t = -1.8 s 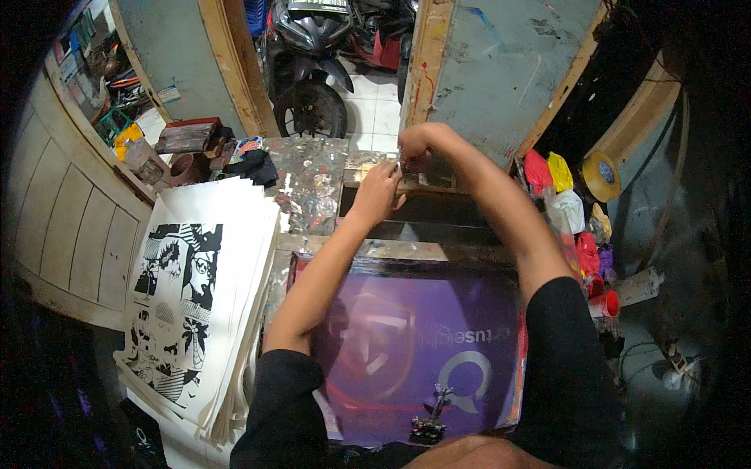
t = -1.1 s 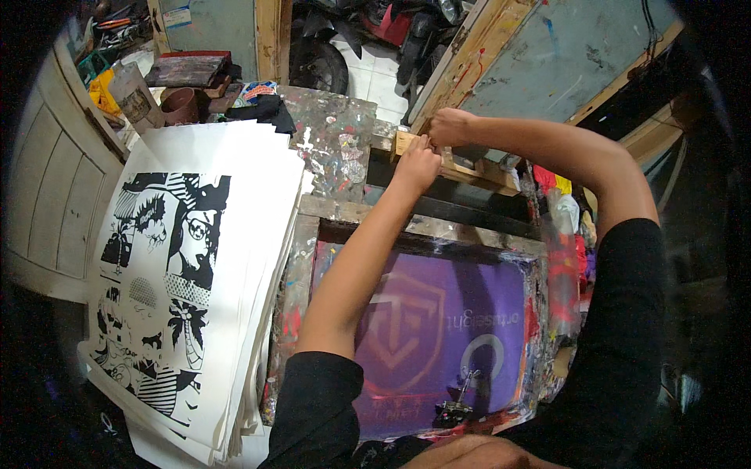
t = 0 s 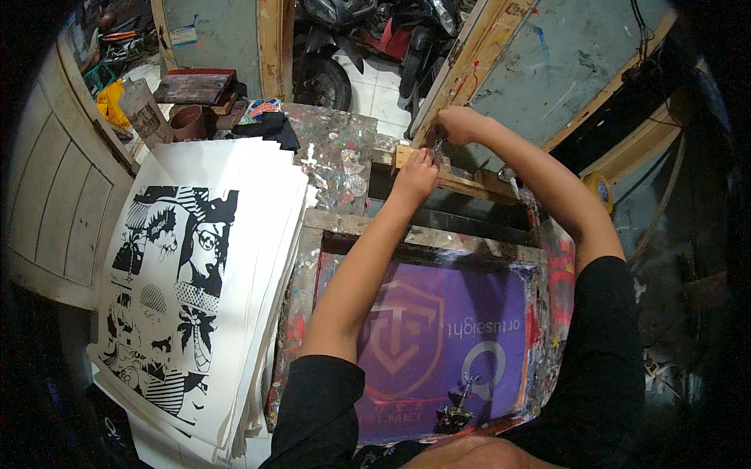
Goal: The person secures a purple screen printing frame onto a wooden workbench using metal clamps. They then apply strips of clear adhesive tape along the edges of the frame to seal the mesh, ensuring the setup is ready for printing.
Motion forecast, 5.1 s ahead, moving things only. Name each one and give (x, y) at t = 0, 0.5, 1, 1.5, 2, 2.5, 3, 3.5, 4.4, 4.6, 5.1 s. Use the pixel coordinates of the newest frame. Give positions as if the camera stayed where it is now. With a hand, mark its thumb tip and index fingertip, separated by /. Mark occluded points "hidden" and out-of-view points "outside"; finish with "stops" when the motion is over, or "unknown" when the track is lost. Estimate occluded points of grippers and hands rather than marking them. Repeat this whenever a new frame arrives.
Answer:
left hand: (440, 184)/(434, 160) (441, 183)/(441, 158) (439, 186)/(401, 146) (423, 182)/(390, 145) (425, 183)/(394, 151) (435, 175)/(416, 143) (428, 165)/(417, 148) (427, 160)/(418, 147) (428, 159)/(419, 146) (435, 158)/(423, 147) (432, 159)/(417, 145)
right hand: (452, 135)/(441, 132) (459, 134)/(456, 134) (496, 176)/(512, 175) (492, 181)/(502, 174) (496, 180)/(503, 174) (493, 182)/(494, 171) stops

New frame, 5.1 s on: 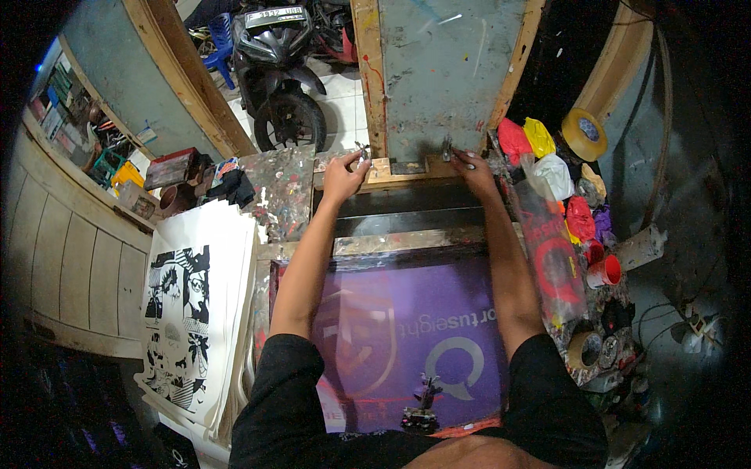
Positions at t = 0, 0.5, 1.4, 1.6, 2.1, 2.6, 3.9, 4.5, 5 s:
right hand: (452, 161)/(452, 152) (385, 144)/(386, 144) (452, 162)/(480, 145) (425, 149)/(427, 130) (358, 119)/(372, 121) (355, 149)/(373, 136) (360, 159)/(373, 140) (361, 150)/(366, 145) (367, 140)/(374, 139)

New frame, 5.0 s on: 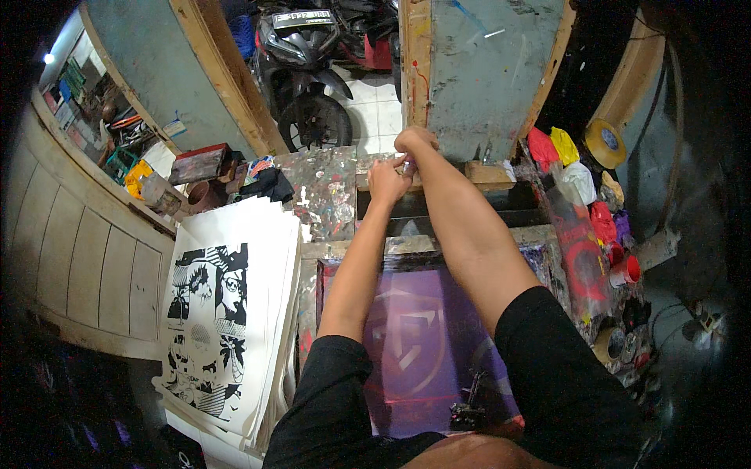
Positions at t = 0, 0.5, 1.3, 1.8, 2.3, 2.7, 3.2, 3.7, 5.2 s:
left hand: (415, 168)/(406, 160) (413, 168)/(407, 156) (412, 170)/(405, 159) (410, 169)/(403, 160) (489, 189)/(486, 159) (480, 188)/(485, 166) (477, 184)/(481, 165) (483, 180)/(488, 160) (491, 188)/(487, 165)
right hand: (408, 144)/(413, 143) (414, 154)/(415, 143) (402, 149)/(423, 152) (399, 152)/(416, 155) (499, 127)/(504, 129) (495, 139)/(488, 131) (487, 137)/(481, 131) (470, 120)/(483, 127) (478, 120)/(489, 130)

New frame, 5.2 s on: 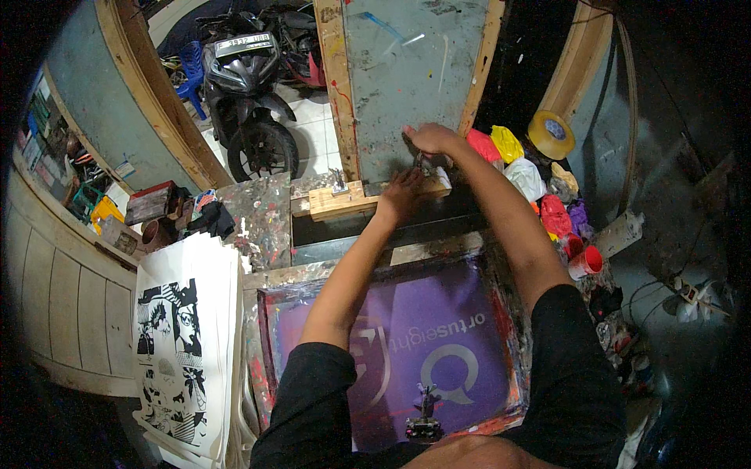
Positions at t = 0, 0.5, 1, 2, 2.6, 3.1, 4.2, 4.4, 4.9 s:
metal wing-screw clamp: (420, 162) (419, 162) (417, 165) (430, 161) (414, 165) (408, 164) (402, 170) hidden hidden
left hand: (426, 199)/(420, 175) (427, 198)/(421, 177) (423, 199)/(417, 178) (428, 192)/(433, 172) (422, 199)/(418, 172) (420, 200)/(415, 174) (412, 195)/(413, 186) (425, 199)/(427, 172) (350, 210)/(344, 192)
right hand: (403, 133)/(418, 140) (403, 130)/(413, 149) (402, 142)/(418, 142) (428, 157)/(429, 162) (413, 162)/(425, 156) (409, 151)/(423, 150) (413, 155)/(421, 152) (371, 159)/(390, 153) (332, 170)/(353, 169)

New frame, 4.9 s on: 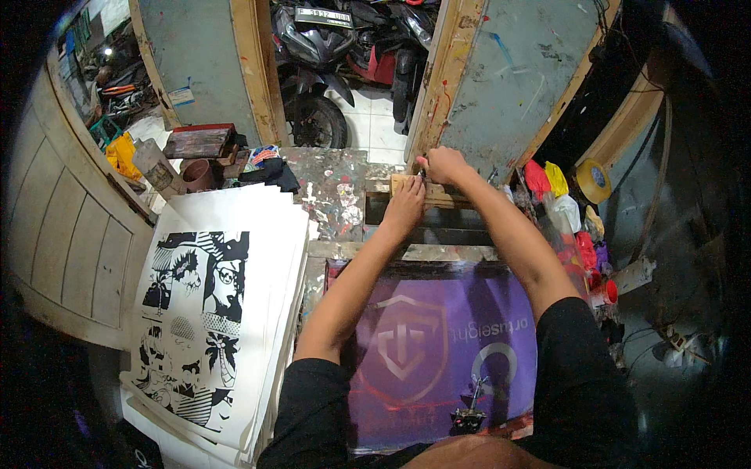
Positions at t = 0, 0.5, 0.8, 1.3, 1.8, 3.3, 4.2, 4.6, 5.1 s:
purple screen printing frame: (437, 342) (437, 342) (437, 342) (437, 342) (437, 342) (441, 353) (437, 311) (435, 303) (435, 302)
left hand: (424, 202)/(422, 183) (420, 200)/(425, 183) (415, 204)/(424, 181) (423, 206)/(429, 183) (432, 208)/(433, 181) (320, 400)/(283, 386) (310, 366)/(288, 364) (306, 357)/(283, 354) (302, 360)/(281, 356)
right hand: (417, 160)/(434, 165) (421, 161)/(436, 164) (441, 154)/(454, 165) (496, 164)/(509, 171) (500, 169)/(511, 171) (541, 403)/(554, 390) (541, 365)/(550, 358) (537, 356)/(549, 348) (535, 358)/(545, 350)

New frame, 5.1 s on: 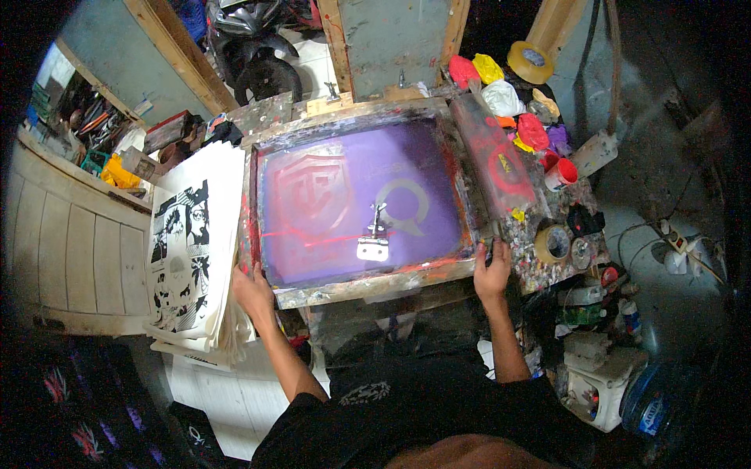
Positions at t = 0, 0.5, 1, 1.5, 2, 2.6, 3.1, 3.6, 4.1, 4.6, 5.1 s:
stack of printed white sheets: (195, 246) (195, 246) (195, 246) (188, 266) (192, 262) (196, 246) (199, 249) (197, 264) (197, 271) (190, 260) (190, 260)
metal hinge clamp with plate: (373, 240) (373, 240) (373, 240) (373, 240) (373, 240) (373, 240) (373, 240) (373, 240) (373, 240) (376, 238) (410, 240)
left hand: (256, 265)/(242, 266) (262, 263)/(247, 264) (179, 357)/(177, 371) (174, 337)/(182, 329) (175, 322)/(183, 316) (177, 304)/(181, 304) (203, 319)/(200, 322) (199, 336)/(195, 333) (186, 365)/(189, 359) (336, 199)/(316, 178) (394, 125)/(379, 103)
right hand: (482, 246)/(496, 237) (484, 244)/(498, 236) (423, 262)/(427, 242) (230, 265)/(240, 250) (237, 291)/(242, 299) (222, 255)/(230, 272) (231, 269)/(232, 275) (215, 287)/(219, 286) (288, 308)/(290, 294) (370, 226)/(393, 231) (409, 240)/(414, 250)

